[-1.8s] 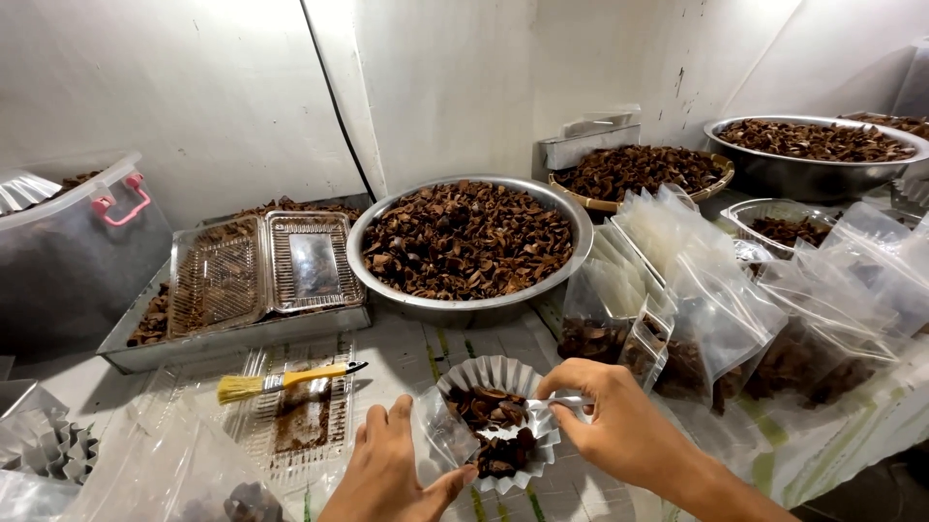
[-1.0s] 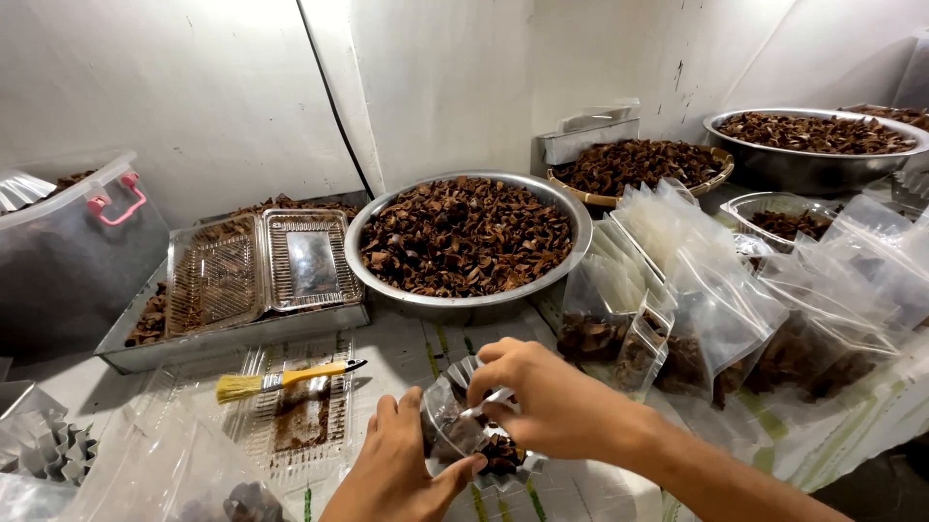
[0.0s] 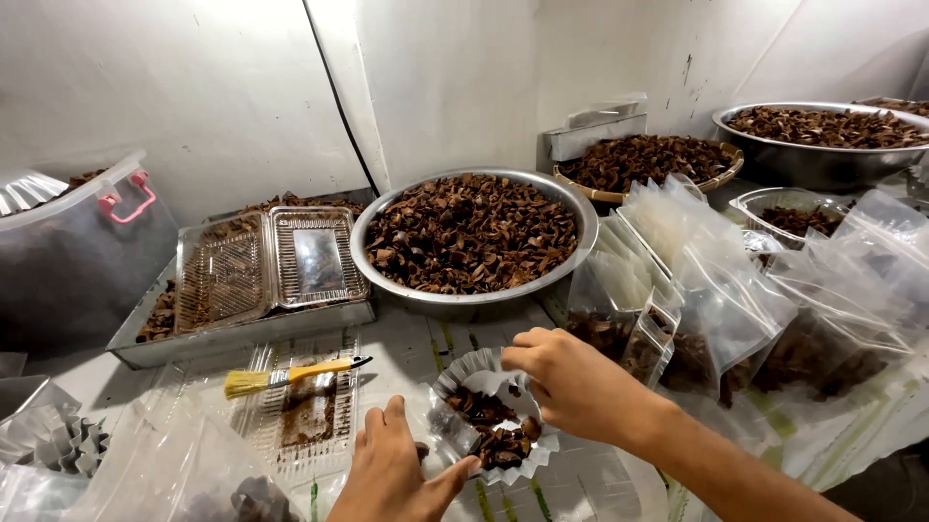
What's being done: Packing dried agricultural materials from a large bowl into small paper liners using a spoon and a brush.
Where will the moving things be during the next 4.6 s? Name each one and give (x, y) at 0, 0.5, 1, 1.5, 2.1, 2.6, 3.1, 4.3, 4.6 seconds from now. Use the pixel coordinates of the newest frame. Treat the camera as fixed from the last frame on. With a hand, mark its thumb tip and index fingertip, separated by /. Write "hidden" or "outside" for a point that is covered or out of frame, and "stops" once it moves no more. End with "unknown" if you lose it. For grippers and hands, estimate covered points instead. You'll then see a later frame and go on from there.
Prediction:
small white plastic spoon: (507, 386) (496, 405) (499, 398) (516, 385) (478, 419) (456, 411) (515, 371) (527, 426) (523, 422)
small clear zip bag: (441, 438) (443, 431) (439, 427) (442, 421) (449, 424) (433, 416) (439, 436) stops
left hand: (480, 465)/(402, 397) (480, 464)/(407, 389) (478, 457)/(402, 388) (484, 448)/(412, 382) (486, 449)/(415, 378) (478, 441)/(394, 376) (477, 453)/(399, 420) (481, 457)/(398, 401) (481, 458)/(401, 401)
right hand: (545, 372)/(514, 383) (515, 404)/(507, 412) (528, 397)/(505, 400) (546, 385)/(525, 385) (500, 403)/(486, 421) (506, 403)/(498, 419) (568, 369)/(537, 381) (555, 426)/(529, 430) (553, 422)/(529, 422)

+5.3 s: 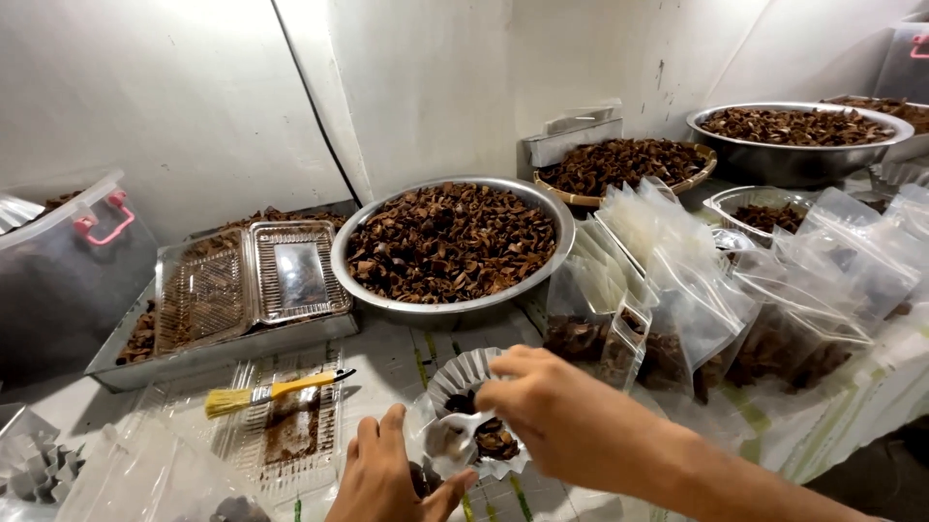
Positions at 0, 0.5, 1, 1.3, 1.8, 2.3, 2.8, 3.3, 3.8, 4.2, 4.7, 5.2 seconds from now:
small white plastic spoon: (459, 428) (499, 373) (491, 417) (493, 417) (492, 430) (505, 426) (516, 383) (445, 435) (416, 464) (449, 396) (507, 405) (523, 419)
small clear zip bag: (431, 449) (418, 437) (417, 438) (409, 428) (415, 424) (422, 413) (414, 424) (438, 451) (418, 468) (414, 455) (435, 449) (437, 448)
left hand: (474, 481)/(403, 409) (459, 461)/(377, 404) (459, 458)/(378, 403) (453, 450)/(370, 399) (456, 444)/(372, 398) (465, 429)/(381, 389) (457, 441)/(375, 406) (483, 466)/(393, 412) (465, 472)/(387, 419) (459, 457)/(384, 422) (475, 463)/(398, 421) (478, 468)/(394, 416)
right hand: (507, 403)/(487, 426) (563, 377)/(532, 382) (541, 414)/(502, 412) (542, 416)/(504, 414) (536, 435)/(502, 436) (534, 430)/(508, 435) (556, 393)/(519, 386) (517, 420)/(488, 444) (439, 473)/(453, 465) (490, 385)/(494, 416) (577, 379)/(541, 412) (570, 387)/(552, 408)

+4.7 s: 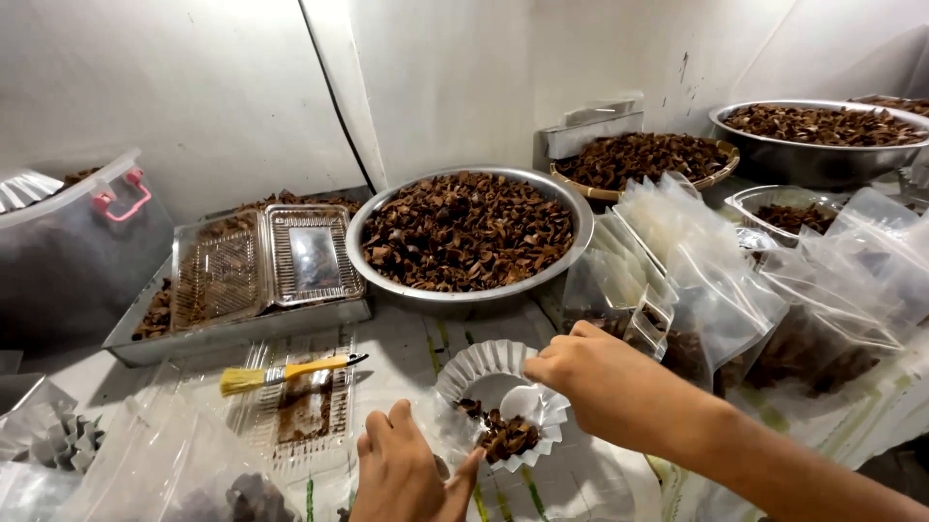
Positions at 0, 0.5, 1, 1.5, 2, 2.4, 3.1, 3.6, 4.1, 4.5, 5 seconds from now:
small white plastic spoon: (523, 397) (539, 412) (511, 423) (517, 429) (519, 430) (521, 418) (451, 419) (486, 370) (530, 377) (509, 385) (523, 385)
small clear zip bag: (446, 438) (448, 438) (428, 431) (432, 425) (442, 397) (425, 405) (431, 434) (425, 449) (422, 443) (427, 440) (429, 435)
left hand: (485, 454)/(409, 408) (488, 459)/(405, 404) (469, 439)/(388, 401) (471, 435)/(393, 410) (480, 410)/(416, 402) (468, 421)/(397, 389) (475, 447)/(390, 408) (471, 466)/(384, 426) (464, 453)/(378, 417) stops
right hand: (595, 374)/(557, 406) (589, 382)/(570, 402) (544, 418)/(522, 420) (537, 433)/(525, 437) (537, 435)/(523, 438) (539, 419)/(526, 425) (499, 410)/(488, 416) (553, 364)/(515, 381) (603, 381)/(558, 389) (583, 386)/(541, 403) (594, 382)/(553, 394)

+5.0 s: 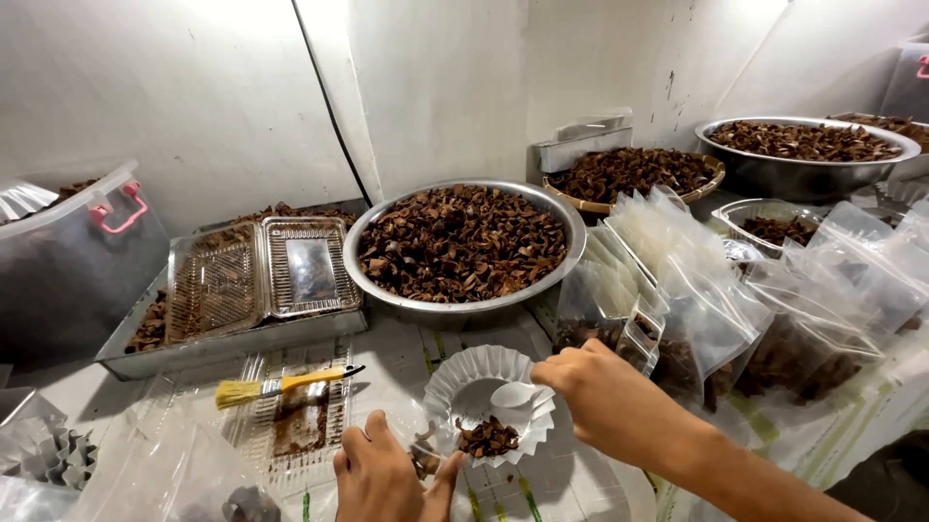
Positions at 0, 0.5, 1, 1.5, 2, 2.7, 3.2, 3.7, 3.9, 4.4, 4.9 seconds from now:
small white plastic spoon: (520, 393) (508, 429) (504, 436) (509, 425) (455, 434) (493, 409) (470, 389) (502, 423) (498, 428) (503, 430) (509, 432)
small clear zip bag: (425, 445) (428, 438) (438, 422) (427, 428) (438, 444) (427, 446) (430, 444) (433, 447) (434, 447) (442, 435) (443, 420)
left hand: (463, 459)/(380, 422) (468, 451)/(388, 417) (479, 443)/(403, 412) (457, 433)/(386, 406) (479, 462)/(398, 415) (462, 460)/(386, 432) (464, 457)/(382, 427) (470, 457)/(389, 429) (468, 458)/(390, 427) (481, 454)/(407, 421) (480, 441)/(407, 416)
right hand: (589, 390)/(549, 402) (558, 436)/(514, 433) (543, 444)/(511, 444) (540, 428)/(514, 428) (510, 411)/(467, 425) (571, 388)/(518, 410) (540, 384)/(486, 396) (554, 403)/(515, 422) (552, 425)/(518, 438) stops

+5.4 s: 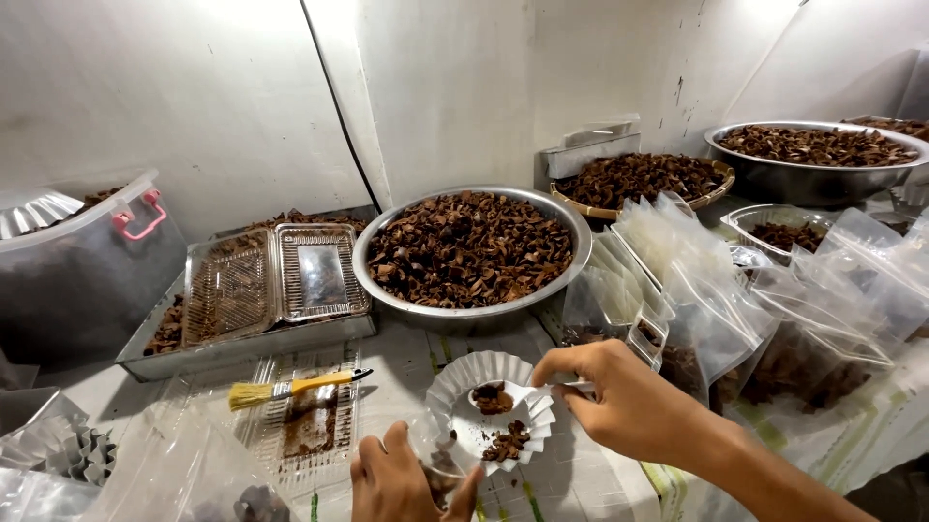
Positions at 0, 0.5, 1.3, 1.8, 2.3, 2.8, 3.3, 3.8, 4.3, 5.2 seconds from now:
small white plastic spoon: (523, 391) (514, 388) (517, 436) (519, 420) (452, 424) (501, 409) (502, 433) (506, 435) (505, 434) (480, 401)
left hand: (484, 471)/(408, 432) (488, 470)/(406, 434) (493, 468)/(410, 426) (487, 470)/(407, 429) (471, 459)/(387, 428) (468, 463)/(385, 430) (465, 465)/(386, 433) (465, 457)/(382, 429) (470, 449)/(390, 420) (468, 461)/(387, 439)
right hand: (558, 395)/(529, 399) (580, 363)/(554, 408) (573, 429)/(538, 444) (554, 422)/(528, 427) (525, 411)/(488, 430) (567, 428)/(534, 430) (568, 444)/(519, 437) (571, 434)/(514, 435) (573, 429)/(516, 440) (543, 386)/(499, 400)

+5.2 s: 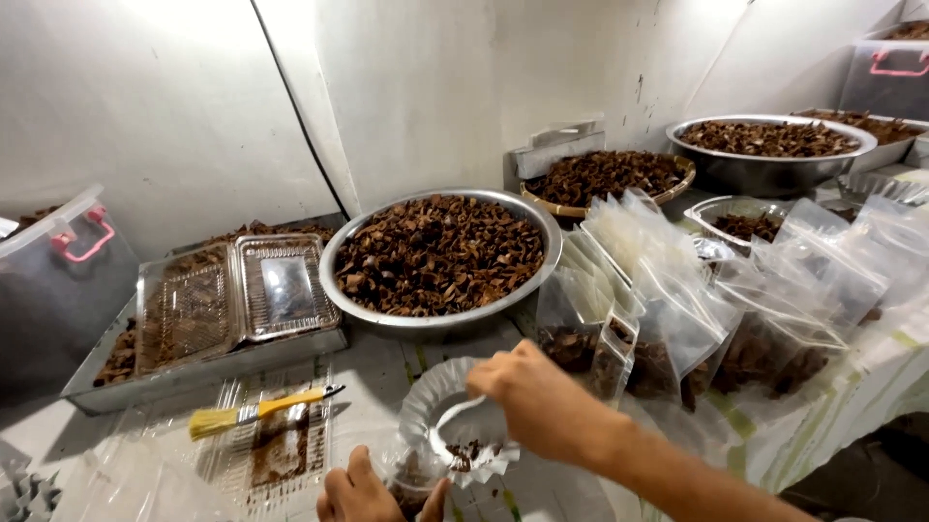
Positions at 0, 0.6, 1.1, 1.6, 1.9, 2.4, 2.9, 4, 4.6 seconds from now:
small white plastic spoon: (456, 412) (483, 444) (503, 432) (489, 442) (470, 420) (483, 438) (496, 443) (502, 414) (486, 437)
small clear zip bag: (412, 477) (415, 477) (427, 476) (423, 474) (423, 474) (425, 474) (423, 477) (434, 474) (434, 477)
left hand: (448, 472)/(363, 456) (450, 483)/(370, 458) (466, 479)/(378, 447) (462, 474)/(380, 451) (462, 474)/(377, 451) (461, 474)/(379, 450) (462, 475)/(378, 448) (470, 467)/(387, 449) (470, 472)/(387, 450)
right hand: (519, 391)/(476, 409) (561, 416)/(503, 443) (554, 409)/(513, 420) (545, 430)/(518, 446) (543, 399)/(502, 427) (530, 407)/(493, 424) (544, 418)/(511, 432) (571, 393)/(513, 410) (539, 403)/(506, 429)

